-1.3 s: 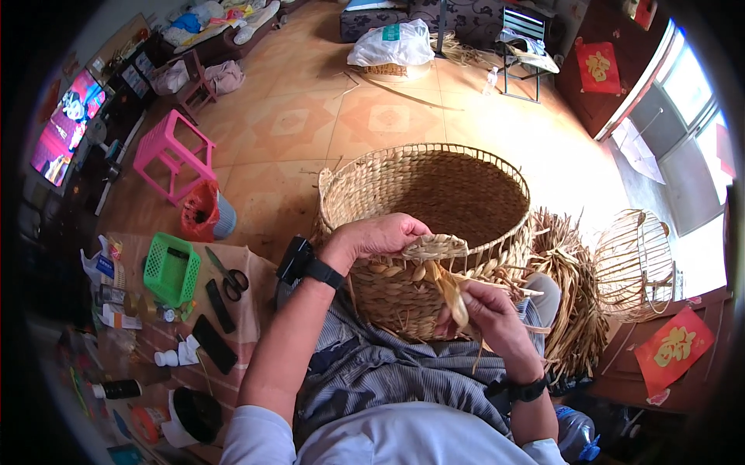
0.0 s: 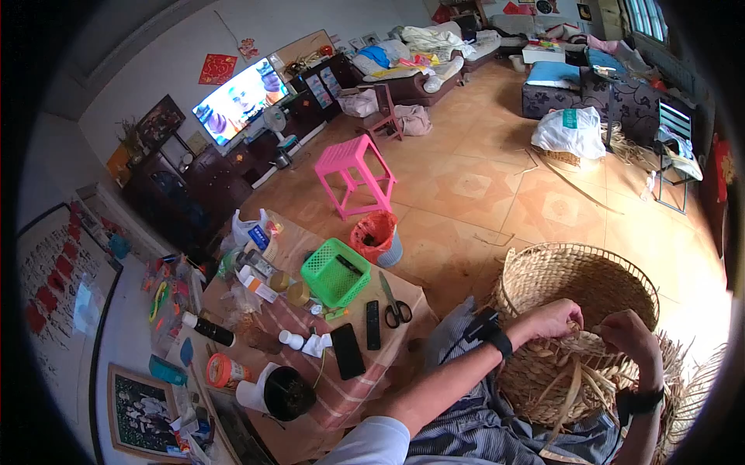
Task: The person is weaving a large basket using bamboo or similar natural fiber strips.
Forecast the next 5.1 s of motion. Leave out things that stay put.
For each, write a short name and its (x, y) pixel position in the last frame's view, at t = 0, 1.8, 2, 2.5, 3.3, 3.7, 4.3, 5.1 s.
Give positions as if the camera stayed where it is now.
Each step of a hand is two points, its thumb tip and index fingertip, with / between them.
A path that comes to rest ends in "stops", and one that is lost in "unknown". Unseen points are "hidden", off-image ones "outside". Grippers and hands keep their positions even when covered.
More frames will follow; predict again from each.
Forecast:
dried fiber weaving strands: (576, 370) (606, 331) (617, 340) (572, 379) (603, 353) (581, 349) (576, 367) (579, 386)
left hand: (570, 335)/(577, 330) (558, 354)/(559, 334) (571, 364)/(573, 345) (564, 358)/(577, 348) (570, 367)/(576, 342) (564, 358)/(561, 340) (565, 363)/(569, 345) (569, 366)/(579, 356)
right hand: (599, 329)/(599, 336) (650, 322)/(649, 315) (623, 362)/(624, 354) (565, 395)/(569, 388) (582, 376)/(587, 361) (577, 380)/(582, 368) (578, 386)/(582, 373) (574, 427)/(580, 416)

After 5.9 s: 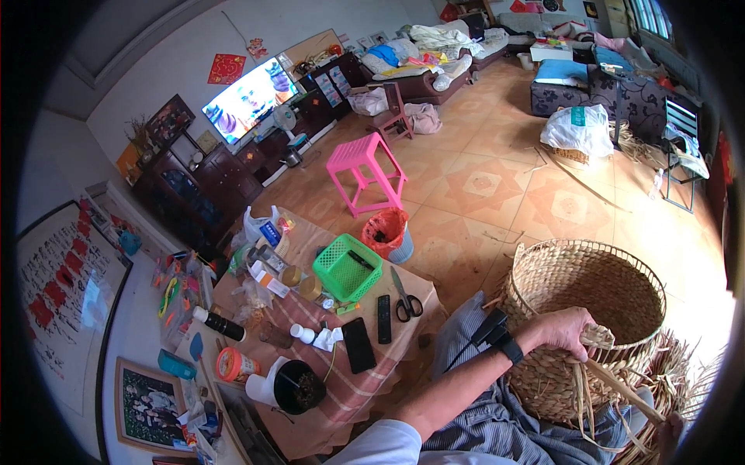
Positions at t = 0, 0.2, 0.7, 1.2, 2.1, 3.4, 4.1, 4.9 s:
dried fiber weaving strands: (615, 386) (616, 389) (598, 378) (594, 376) (601, 378) (603, 357) (610, 364) (603, 366)
left hand: (579, 360)/(587, 351) (583, 364)/(590, 355) (579, 357)/(584, 350) (581, 359)/(585, 353) (591, 356)/(577, 354) (587, 353)/(585, 344) (594, 340)/(593, 347) (586, 341)/(586, 348)
right hand: (613, 374)/(620, 366) (620, 363)/(627, 356) (565, 402)/(586, 388) (568, 399)/(577, 393) (578, 398)/(583, 391) (601, 364)/(609, 353) (594, 364)/(596, 351) (600, 377)/(601, 369)

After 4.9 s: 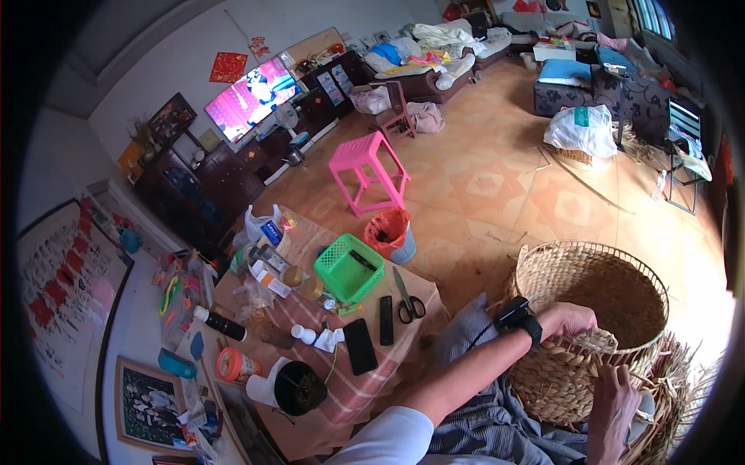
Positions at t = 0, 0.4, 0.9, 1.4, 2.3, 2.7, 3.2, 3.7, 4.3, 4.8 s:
dried fiber weaving strands: (605, 370) (607, 377) (606, 372) (609, 303) (615, 318) (616, 323) (600, 355) (598, 364) (603, 335) (607, 362)
left hand: (589, 344)/(589, 351) (590, 343)/(593, 348) (597, 329)/(601, 317) (592, 326)/(591, 311) (591, 364)/(596, 348) (582, 369)/(591, 359) (576, 368)/(585, 361) (579, 369)/(588, 360) (595, 351)/(600, 338) (586, 362)/(597, 343)
right hand: (602, 381)/(604, 372) (622, 346)/(622, 350) (604, 343)/(604, 340) (636, 302)/(642, 293) (612, 353)/(613, 355) (618, 342)/(617, 347) (603, 386)/(610, 368) (601, 382)/(607, 370) (607, 385)/(611, 385) (597, 384)/(605, 385)

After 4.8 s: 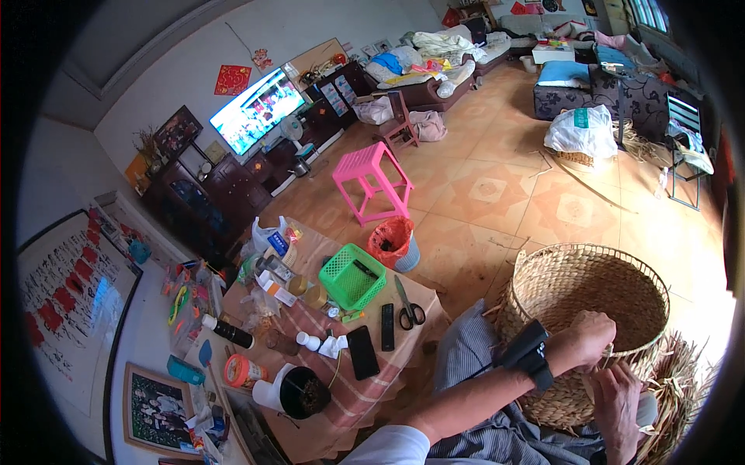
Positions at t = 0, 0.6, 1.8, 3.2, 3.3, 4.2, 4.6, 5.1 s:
dried fiber weaving strands: (605, 363) (597, 381) (589, 381) (617, 359) (616, 361) (610, 363) (609, 365) (609, 369)
left hand: (585, 363)/(595, 344) (588, 365)/(603, 343) (578, 365)/(588, 352) (597, 357)/(601, 350) (599, 356)/(599, 350) (595, 350)/(597, 353) (600, 351)/(602, 356) (600, 354)/(597, 359)
right hand: (596, 386)/(603, 387) (602, 401)/(603, 405) (576, 394)/(567, 397) (602, 375)/(606, 370) (604, 376)/(612, 377) (611, 367)/(618, 378) (605, 368)/(614, 375) (623, 358)/(628, 362)

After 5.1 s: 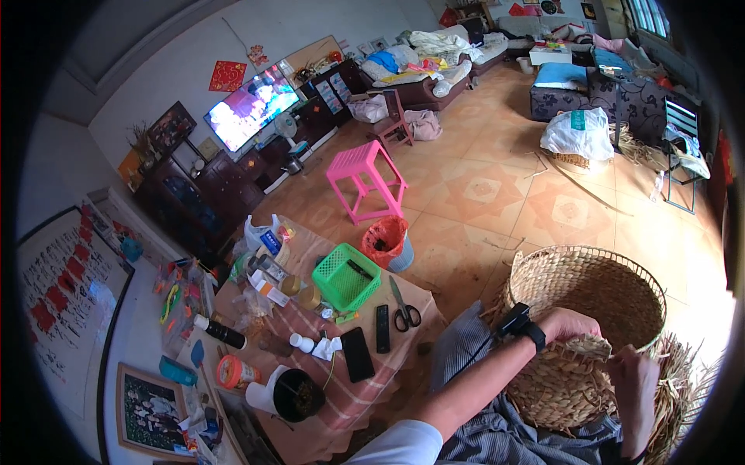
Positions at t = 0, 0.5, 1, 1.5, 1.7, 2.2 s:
dried fiber weaving strands: (605, 370) (602, 362) (626, 299) (622, 352) (624, 349) (628, 341)
left hand: (596, 355)/(592, 360) (605, 311)/(603, 307) (610, 303)/(608, 296) (590, 359)/(597, 358) (588, 359)/(592, 364) (603, 357)/(609, 358)
right hand: (619, 359)/(624, 364) (601, 340)/(605, 341) (662, 271)/(665, 256) (647, 357)/(647, 346) (615, 375)/(622, 369) (604, 383)/(610, 364)

